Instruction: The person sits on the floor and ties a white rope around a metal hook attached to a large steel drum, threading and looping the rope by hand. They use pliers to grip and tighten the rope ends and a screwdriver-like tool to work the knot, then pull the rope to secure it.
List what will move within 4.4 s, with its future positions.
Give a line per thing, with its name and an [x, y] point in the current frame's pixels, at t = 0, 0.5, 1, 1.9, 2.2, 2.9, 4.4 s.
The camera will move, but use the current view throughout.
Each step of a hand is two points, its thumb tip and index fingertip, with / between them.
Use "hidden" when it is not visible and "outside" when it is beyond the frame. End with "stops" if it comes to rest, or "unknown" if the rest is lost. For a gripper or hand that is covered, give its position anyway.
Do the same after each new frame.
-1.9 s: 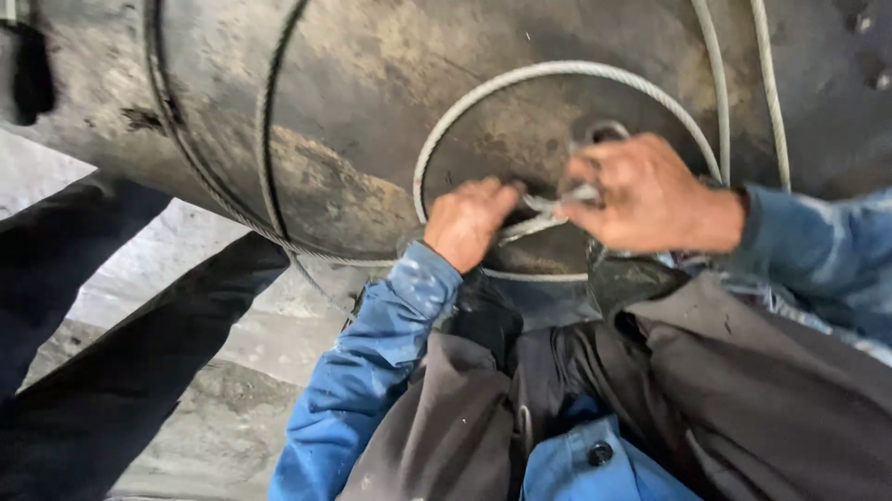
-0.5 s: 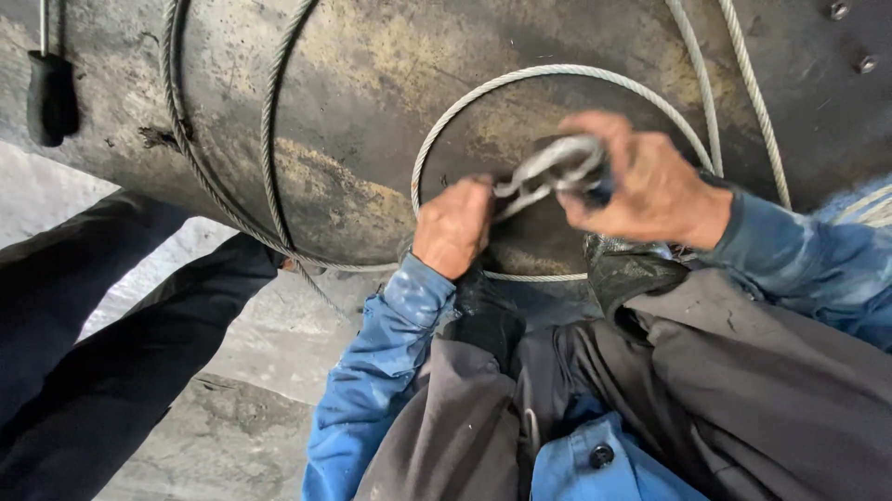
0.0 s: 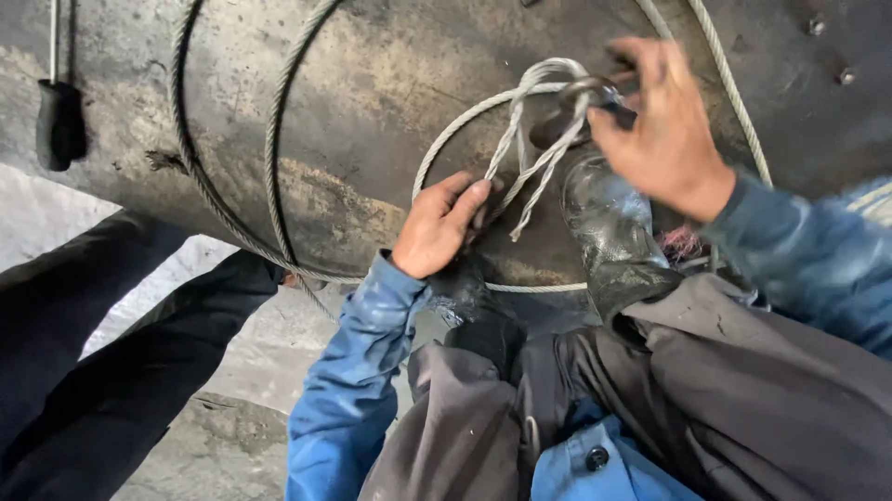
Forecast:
white wire rope: [513, 132] [517, 161] [524, 177] [544, 200] [558, 221] [562, 206] [558, 209]
metal hook: [585, 97] [585, 107] [578, 113] [605, 143] [616, 140] [615, 114] [579, 111]
left hand: [488, 185]/[488, 202] [489, 213]/[513, 213] [481, 188]/[493, 165] [458, 163]/[476, 164] [486, 167]/[514, 175] [547, 159]/[548, 182] [544, 206]/[539, 224]
right hand: [588, 102]/[606, 42] [525, 155]/[535, 132] [534, 185]/[532, 168] [567, 223]/[548, 183] [608, 213]/[569, 152] [596, 202]/[569, 119] [604, 204]/[551, 157]

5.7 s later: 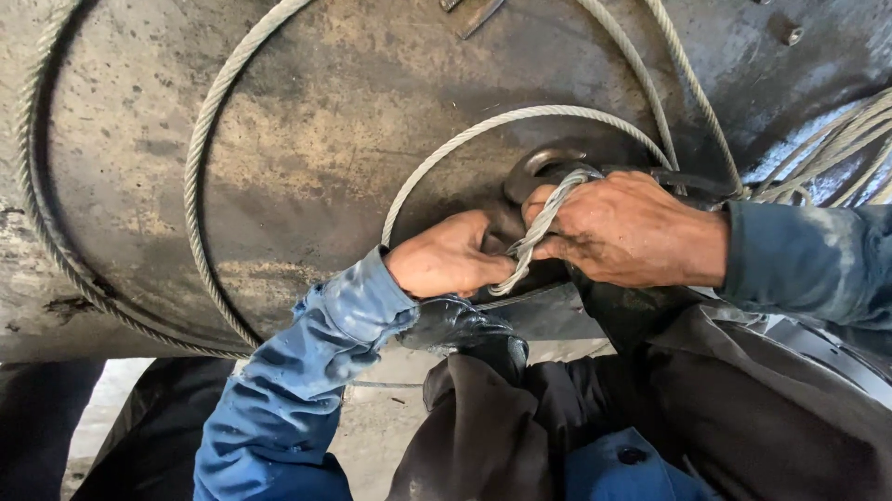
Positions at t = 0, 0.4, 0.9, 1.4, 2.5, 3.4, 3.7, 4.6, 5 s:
white wire rope: [527, 248] [519, 250] [499, 200] [481, 203] [502, 239] [505, 186] [505, 184] [502, 161] [475, 222]
metal hook: [544, 170] [535, 166] [552, 176] [552, 183] [511, 178] [500, 200] [498, 195] [493, 177] [481, 160]
left hand: [513, 273]/[525, 265] [494, 279]/[495, 223] [467, 212]/[488, 231] [461, 181]/[487, 223] [485, 181]/[497, 211] [477, 189]/[476, 195] [482, 189]/[473, 198] [479, 175]/[473, 177] [451, 183]/[459, 172]
right hand: [540, 258]/[534, 236] [540, 255]/[525, 225] [554, 254]/[537, 240] [559, 257]/[534, 235] [542, 248]/[533, 221] [524, 282]/[520, 236] [529, 278]/[520, 243] [541, 248]/[553, 246] [528, 255]/[536, 228]

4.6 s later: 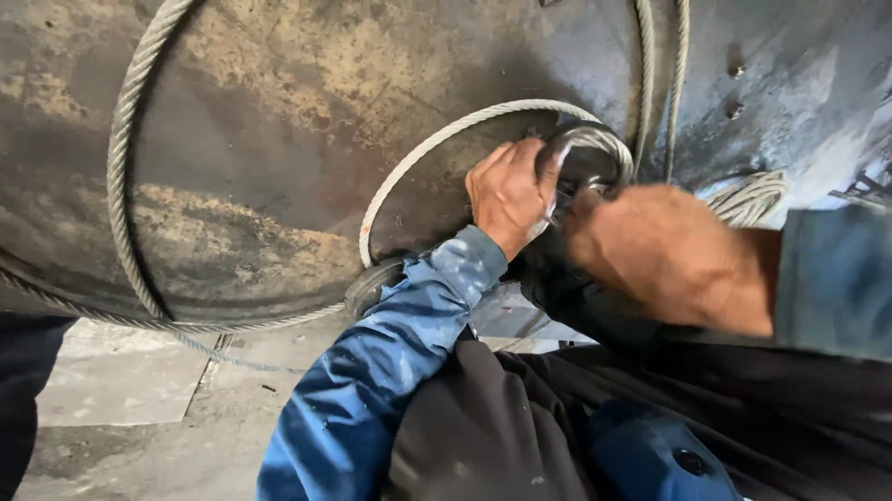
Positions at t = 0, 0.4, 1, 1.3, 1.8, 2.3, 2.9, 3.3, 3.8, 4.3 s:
white wire rope: [596, 142] [551, 200] [569, 223] [565, 235] [570, 189] [556, 198] [572, 188] [601, 160] [571, 162] [601, 166]
metal hook: [578, 156] [593, 133] [630, 137] [602, 72] [612, 98] [599, 100] [650, 80] [670, 86] [616, 104] [599, 95]
left hand: [565, 151]/[544, 152] [560, 149]/[551, 140] [568, 97]/[581, 133] [633, 135]/[625, 96] [605, 85]/[590, 60] [505, 88]/[513, 131] [633, 94]/[624, 124] [668, 125]/[639, 110] [547, 117]/[556, 110] [540, 83]/[547, 84]
right hand: [619, 242]/[625, 242] [590, 247]/[608, 221] [582, 246]/[591, 253] [554, 278]/[553, 282] [495, 244]/[486, 228] [555, 217]/[557, 230] [507, 245]/[490, 225] [512, 210]/[519, 203] [522, 219]/[535, 209] [572, 180]/[562, 174]

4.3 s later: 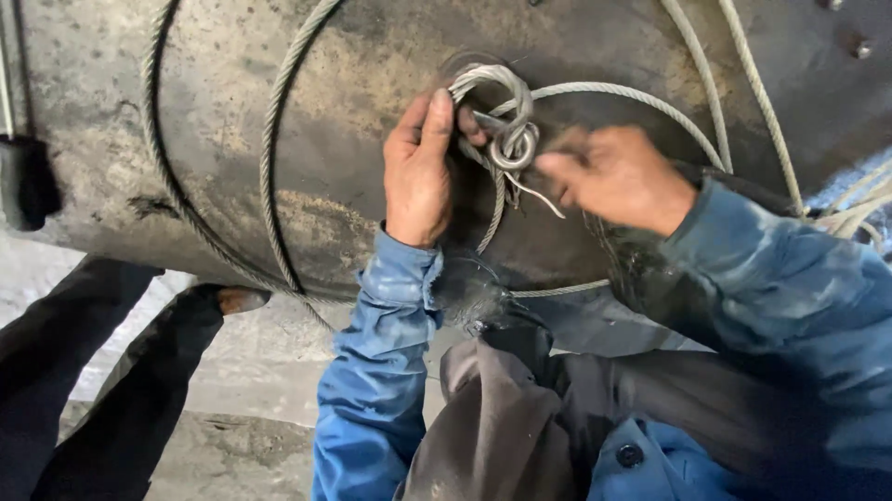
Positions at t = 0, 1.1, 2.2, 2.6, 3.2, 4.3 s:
white wire rope: [509, 153] [503, 139] [505, 150] [513, 162] [535, 184] [564, 214]
metal hook: [481, 97] [558, 18] [558, 18] [558, 18] [558, 18] [572, 179]
black-handled screwdriver: [14, 146] outside [554, 199] [637, 191] [650, 232] [599, 246]
left hand: [440, 99]/[465, 98] [73, 86]/outside [525, 188]/[533, 185] [522, 193]/[475, 169] [502, 214]/[508, 189] [536, 236]/[550, 234]
right hand: [545, 175]/[550, 172] [589, 43]/outside [573, 230]/[558, 192] [637, 214]/[645, 192] [650, 240]/[647, 242] [623, 259]/[620, 210]

